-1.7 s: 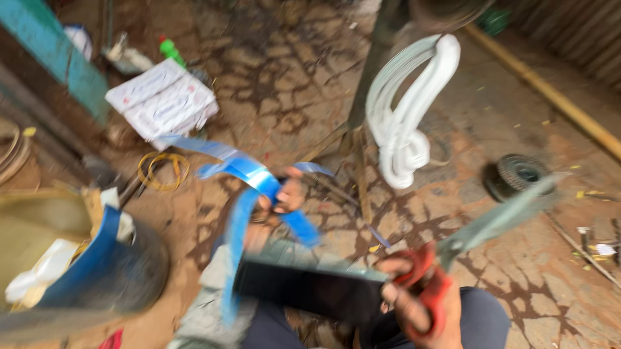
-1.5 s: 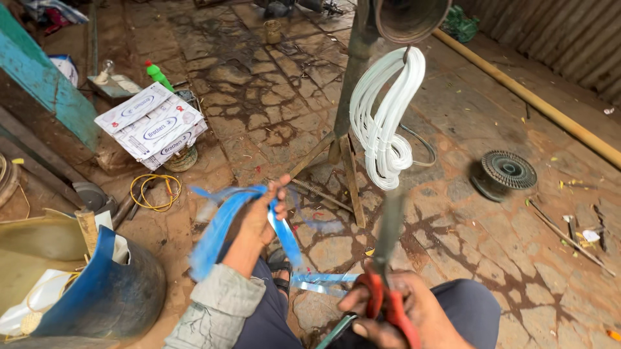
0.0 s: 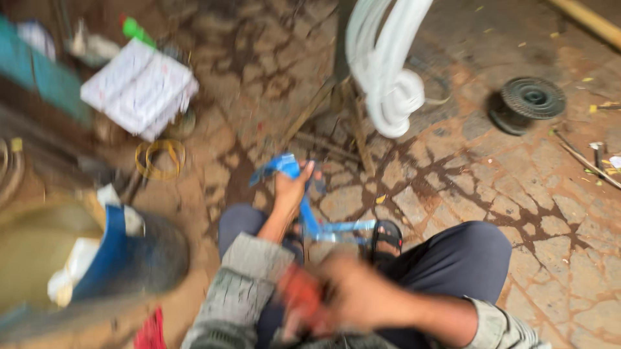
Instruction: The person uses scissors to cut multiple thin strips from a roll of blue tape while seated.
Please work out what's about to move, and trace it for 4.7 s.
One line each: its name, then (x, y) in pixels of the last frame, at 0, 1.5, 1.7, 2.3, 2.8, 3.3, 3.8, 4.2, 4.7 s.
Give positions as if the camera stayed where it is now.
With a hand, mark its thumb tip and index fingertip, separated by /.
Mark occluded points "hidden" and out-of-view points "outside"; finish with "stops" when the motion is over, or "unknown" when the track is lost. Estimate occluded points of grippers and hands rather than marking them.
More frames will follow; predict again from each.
red-handled scissors: (303, 294) (384, 181) (365, 203) (338, 233) (338, 233) (338, 232) (342, 231) stops
bunch of blue plastic strips: (289, 170) (296, 195) (293, 179) (286, 178) (286, 181) (286, 182) (290, 186) (294, 188) (294, 180)
translucent plastic strip: hidden (323, 193) (318, 179) (310, 174) (307, 173) (306, 174) (313, 178) (316, 181) (320, 181)
left hand: (312, 165)/(308, 163) (324, 208)/(324, 197) (321, 188)/(318, 177) (316, 186)/(310, 171) (315, 189)/(310, 173) (315, 189)/(309, 174) (320, 195)/(314, 179) (326, 202)/(319, 181) (323, 189)/(317, 175)
right hand: (316, 292)/(325, 303) (364, 189)/(365, 185) (355, 215)/(351, 216) (327, 253)/(340, 256) (326, 253)/(342, 259) (326, 253)/(342, 259) (330, 250)/(344, 257) stops

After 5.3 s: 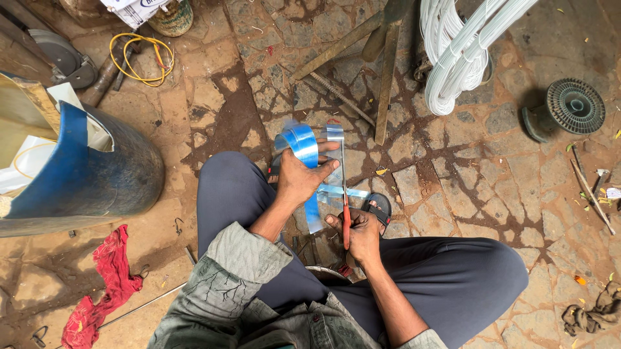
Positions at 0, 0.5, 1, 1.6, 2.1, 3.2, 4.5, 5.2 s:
bunch of blue plastic strips: (305, 147) (303, 136) (309, 150) (309, 140) (309, 132) (312, 139) (314, 131) (318, 145)
translucent plastic strip: (335, 155) (335, 155) (339, 159) (337, 147) (336, 158) (337, 166) (338, 170) (341, 179)
left hand: (336, 164)/(332, 147) (334, 151)/(331, 135) (339, 166)/(337, 149) (339, 156)/(338, 138) (338, 151)/(332, 131) (341, 155)/(340, 137) (342, 152)/(343, 134) (345, 166)/(347, 144)

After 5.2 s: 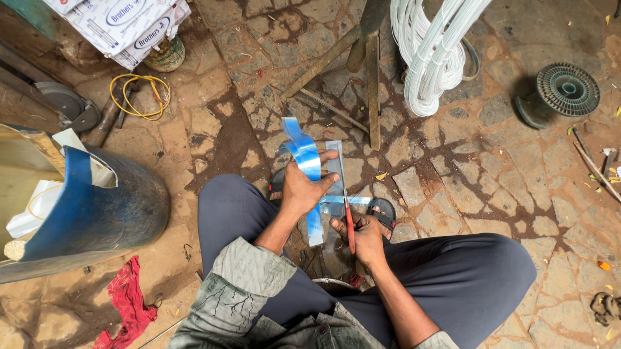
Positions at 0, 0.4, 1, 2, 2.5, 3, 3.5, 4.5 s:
red-handled scissors: (347, 206) (351, 204) (375, 191) (325, 187) (355, 133) (378, 154) (347, 200) (346, 220)
bunch of blue plastic strips: (308, 160) (315, 172) (311, 165) (233, 141) (303, 158) (292, 171) (280, 153) (285, 157)
translucent plastic strip: (336, 189) (340, 195) (343, 190) (355, 209) (338, 212) stops
translucent plastic strip: hidden hidden hidden hidden hidden (341, 151) (319, 163) (313, 161)
left hand: (336, 177)/(335, 155) (341, 187)/(341, 162) (341, 176)/(337, 157) (231, 124)/(250, 128) (319, 162)/(326, 166) (326, 176)/(323, 168) (318, 161)/(311, 145) (317, 168)/(312, 150)
right hand: (333, 222)/(347, 236) (335, 219)/(346, 235) (343, 202)/(351, 194) (327, 194)/(330, 194) (335, 147)/(335, 152) (361, 164)/(357, 169) (342, 228)/(338, 228) (335, 241)/(347, 244)

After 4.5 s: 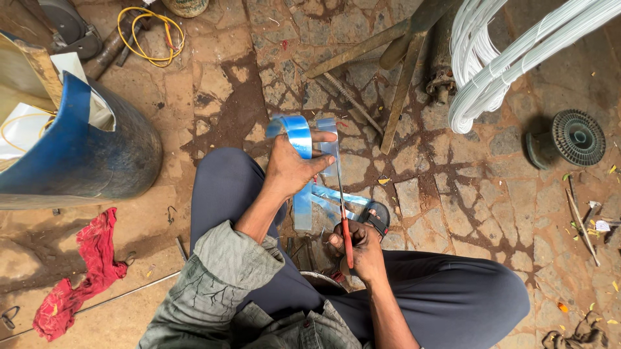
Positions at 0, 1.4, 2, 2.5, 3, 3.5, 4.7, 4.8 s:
bunch of blue plastic strips: (300, 139) (313, 152) (316, 153) (320, 163) (314, 155) (314, 145) (317, 154) (321, 161)
translucent plastic strip: (329, 150) (341, 157) (346, 158) (348, 170) (345, 170) (343, 165) (346, 167) (350, 172)
left hand: (331, 159)/(331, 139) (343, 178)/(346, 147) (348, 172)/(346, 150) (349, 183)/(351, 161) (345, 174)/(345, 156) (346, 165)/(347, 147) (347, 175)/(349, 155) (350, 178)/(351, 159)

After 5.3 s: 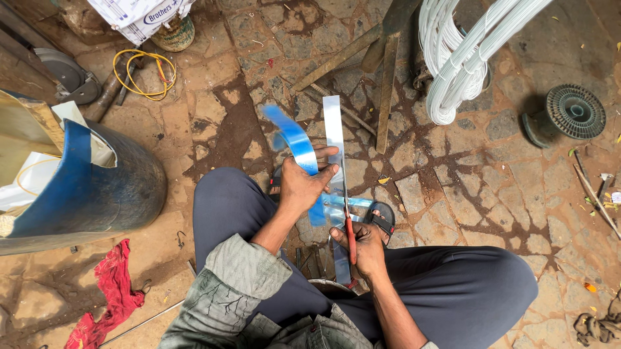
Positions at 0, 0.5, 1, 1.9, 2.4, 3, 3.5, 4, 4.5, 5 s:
red-handled scissors: (348, 215) (346, 217) (346, 217) (347, 216) (351, 212) (367, 219) (353, 187) (336, 186) (327, 183) (326, 181)
bunch of blue plastic strips: (303, 153) (302, 146) (300, 155) (301, 156) (310, 163) (313, 173) (239, 137) (231, 126) (227, 117) (253, 130)
left hand: (336, 168)/(335, 151) (333, 161)/(328, 142) (333, 168)/(331, 149) (333, 170)/(330, 150) (339, 183)/(339, 159) (343, 188)/(342, 167) (265, 127)/(277, 128) (216, 107)/(253, 112) (214, 107)/(254, 107) (232, 111)/(267, 107)
right hand: (332, 232)/(344, 246) (330, 235)/(345, 249) (330, 233)/(347, 247) (332, 232)/(343, 245) (336, 227)/(344, 238) (346, 217)/(355, 222) (350, 193)/(349, 188) (336, 195)/(336, 191) (323, 188)/(328, 191) (324, 189)/(328, 187)

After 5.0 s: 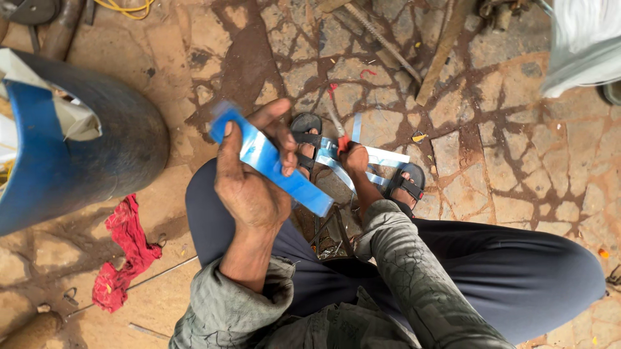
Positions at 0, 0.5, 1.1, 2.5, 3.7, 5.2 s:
red-handled scissors: (343, 139) (345, 136) (374, 108) (367, 226) (371, 222) (373, 217)
bunch of blue plastic strips: (262, 155) (242, 149) (282, 144) (303, 170) (313, 178) (319, 171)
translucent plastic strip: (356, 134) (359, 132) hidden (385, 163) stops
translucent plastic strip: hidden hidden (312, 101) (340, 150) (353, 172) (362, 168)
left hand: (225, 125)/(284, 107) (219, 131)/(277, 112) (324, 145)/(331, 152) (350, 188)/(351, 172) (360, 203)/(360, 169) (366, 196)/(368, 166)
right hand: (340, 148)/(344, 145) (340, 143)/(344, 146) (352, 127)/(348, 124) (347, 249)/(365, 252) (351, 242)/(360, 245) (350, 238)/(367, 247)

